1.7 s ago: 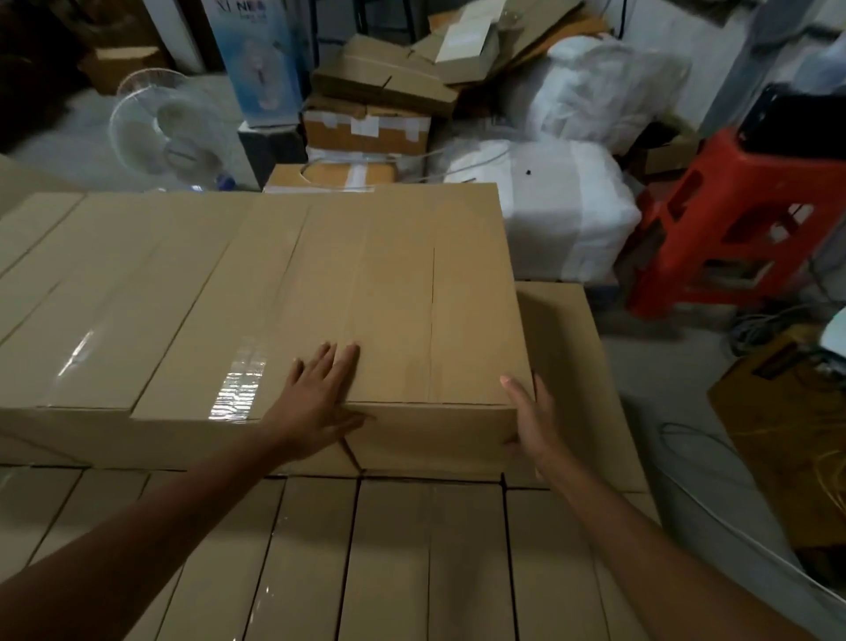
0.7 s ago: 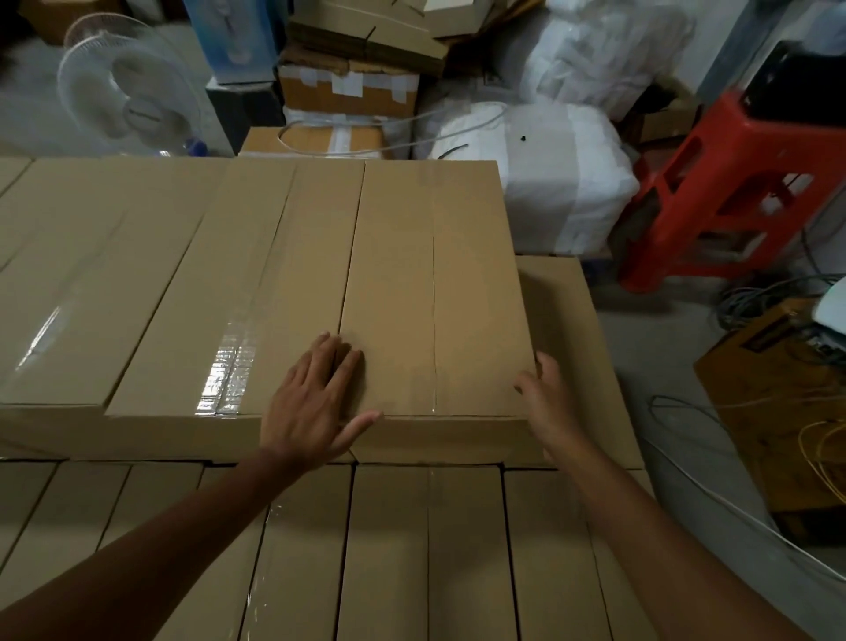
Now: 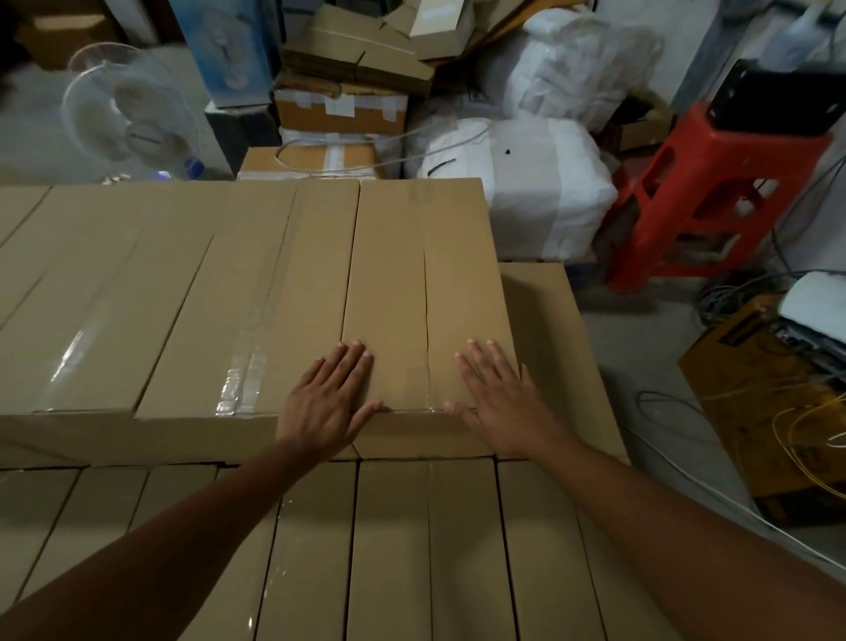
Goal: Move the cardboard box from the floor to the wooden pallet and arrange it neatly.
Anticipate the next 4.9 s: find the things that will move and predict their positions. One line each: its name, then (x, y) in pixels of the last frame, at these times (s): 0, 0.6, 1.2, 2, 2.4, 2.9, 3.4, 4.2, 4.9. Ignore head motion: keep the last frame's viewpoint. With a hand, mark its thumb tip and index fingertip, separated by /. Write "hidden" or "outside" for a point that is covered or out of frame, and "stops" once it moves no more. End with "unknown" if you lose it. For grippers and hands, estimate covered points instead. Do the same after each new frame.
left hand: (379, 395)/(361, 352) (309, 404)/(277, 275) unknown
right hand: (448, 400)/(461, 350) (495, 361)/(584, 245) unknown

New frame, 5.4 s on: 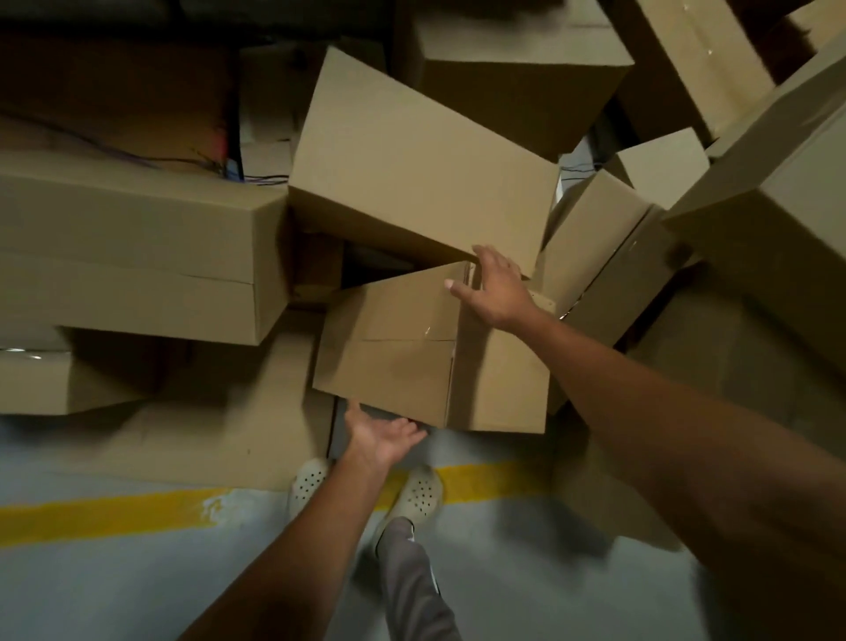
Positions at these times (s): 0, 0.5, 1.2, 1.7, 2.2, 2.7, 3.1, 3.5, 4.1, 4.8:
taped brown cardboard box: (430, 352) (421, 406) (417, 509) outside outside hidden hidden hidden hidden hidden
left hand: (355, 395)/(398, 425) (323, 426)/(347, 420) (287, 432)/(340, 441) unknown
right hand: (445, 282)/(476, 249) (457, 325)/(480, 325) outside unknown

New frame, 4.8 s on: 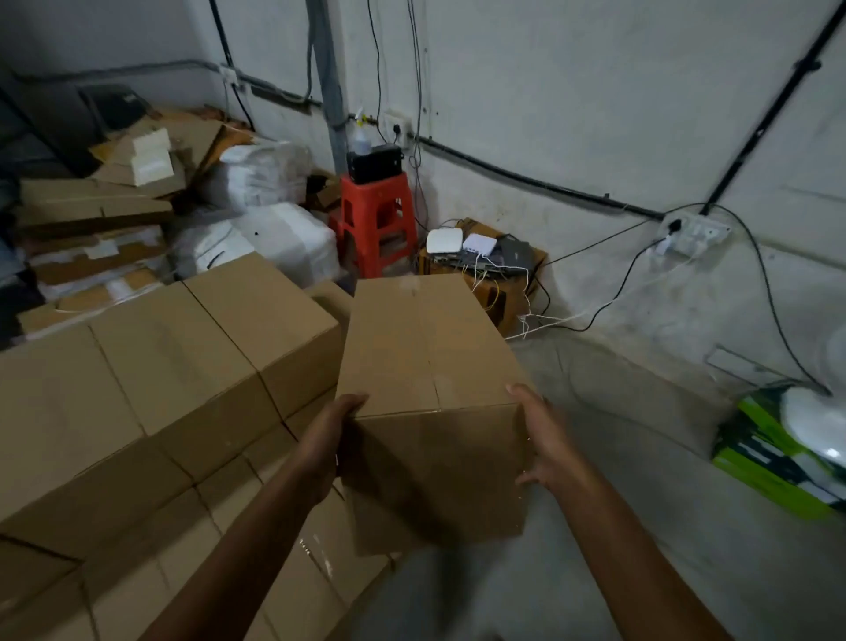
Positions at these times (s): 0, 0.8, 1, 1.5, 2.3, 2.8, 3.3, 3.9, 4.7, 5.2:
taped brown cardboard box: (431, 403) (426, 286) (410, 270) (362, 260) (342, 286) stops
left hand: (367, 387)/(373, 400) (395, 272)/(394, 271) (394, 250)/(374, 254) (375, 288)/(341, 266) (359, 324)/(331, 308) (365, 319)/(332, 312) (362, 317)/(330, 315) (367, 287)/(329, 285) (446, 258)/(405, 250) (540, 371)/(485, 377)
right hand: (508, 379)/(511, 391) (471, 245)/(476, 258) (449, 230)/(455, 243) (407, 240)/(404, 244) (391, 286)/(387, 282) (379, 294)/(379, 275) (382, 301)/(373, 284) (378, 277)/(374, 254) (481, 233)/(464, 213) (554, 322)/(514, 308)

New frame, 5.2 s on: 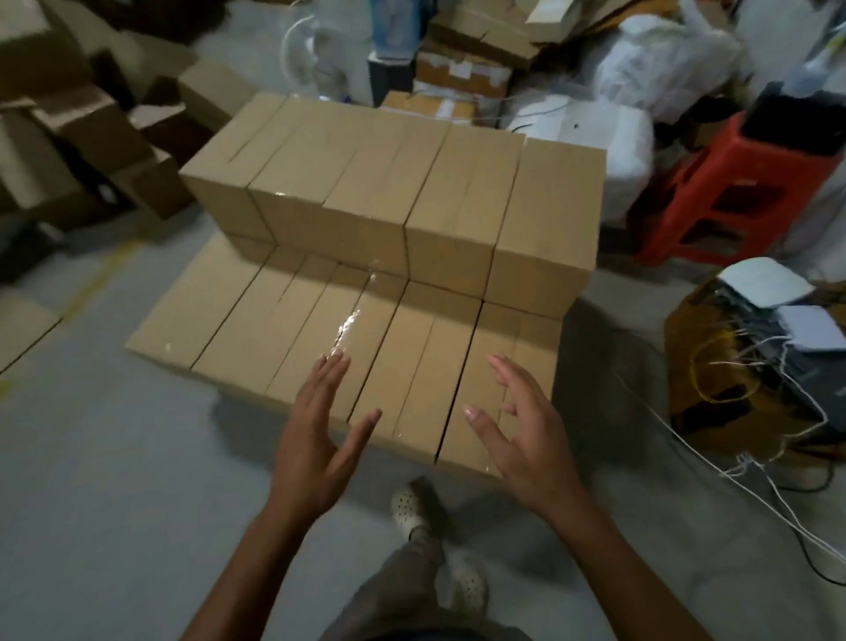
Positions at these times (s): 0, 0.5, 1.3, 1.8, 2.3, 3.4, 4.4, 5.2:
left hand: (371, 414)/(342, 357) (67, 507)/(37, 477) outside outside outside outside outside outside
right hand: (467, 407)/(483, 353) (174, 451)/(209, 395) outside outside outside outside outside outside

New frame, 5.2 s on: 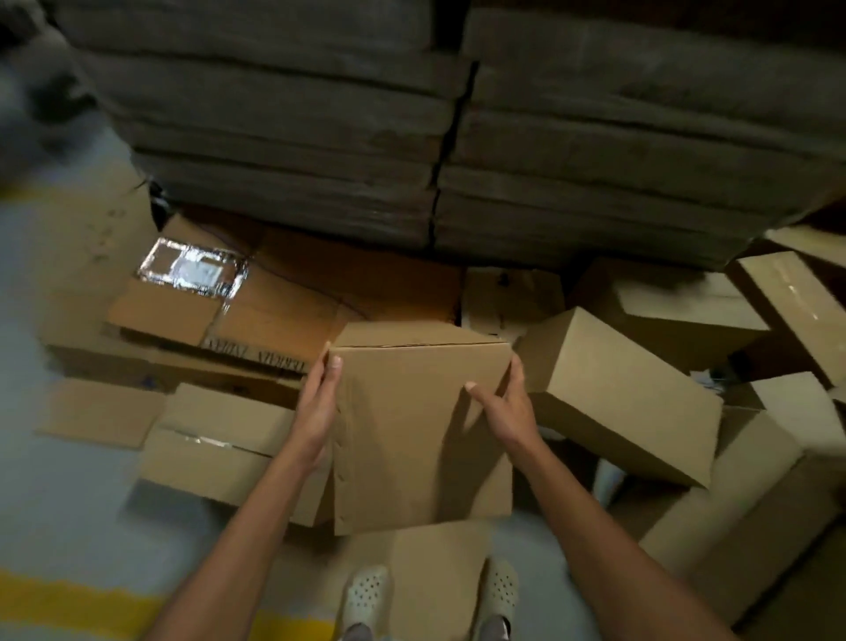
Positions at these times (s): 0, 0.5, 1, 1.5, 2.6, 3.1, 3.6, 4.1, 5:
taped brown cardboard box: (422, 426) (470, 568) outside hidden hidden hidden hidden hidden hidden
left hand: (335, 355)/(329, 340) (414, 375)/(451, 380) outside unknown
right hand: (466, 384)/(512, 349) (604, 557)/(687, 542) unknown

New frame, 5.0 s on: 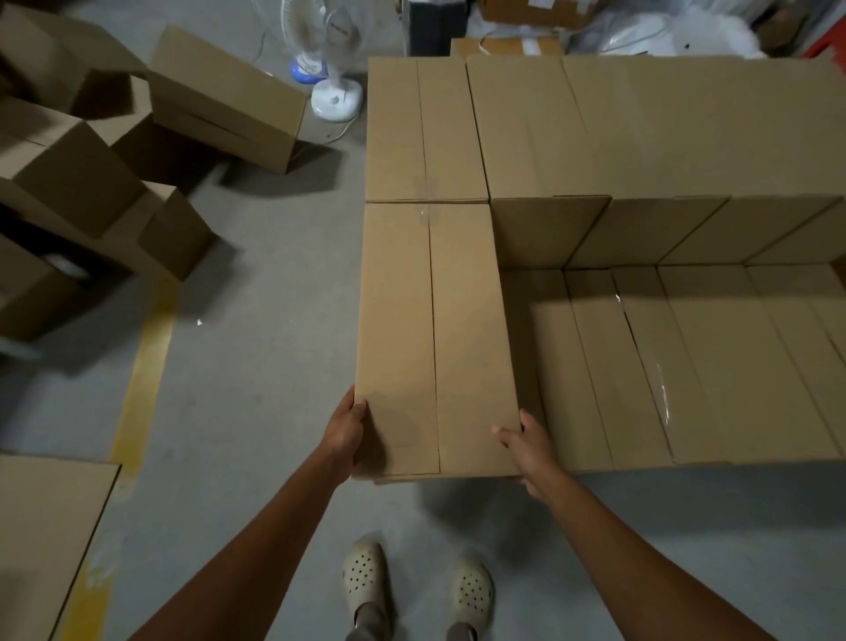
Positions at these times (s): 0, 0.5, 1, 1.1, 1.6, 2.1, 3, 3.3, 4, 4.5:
taped brown cardboard box: (435, 337) (436, 332) (434, 335) (436, 335) (438, 357) (438, 357) hidden hidden hidden hidden
left hand: (359, 394)/(365, 386) (362, 394)/(366, 385) (364, 390)/(367, 393) (369, 381)/(368, 385) (340, 398)/(271, 282) outside outside outside outside outside
right hand: (492, 428)/(503, 414) (494, 425)/(510, 407) (486, 425)/(516, 403) (481, 421)/(516, 394) (613, 439)/(659, 309) outside outside outside outside outside

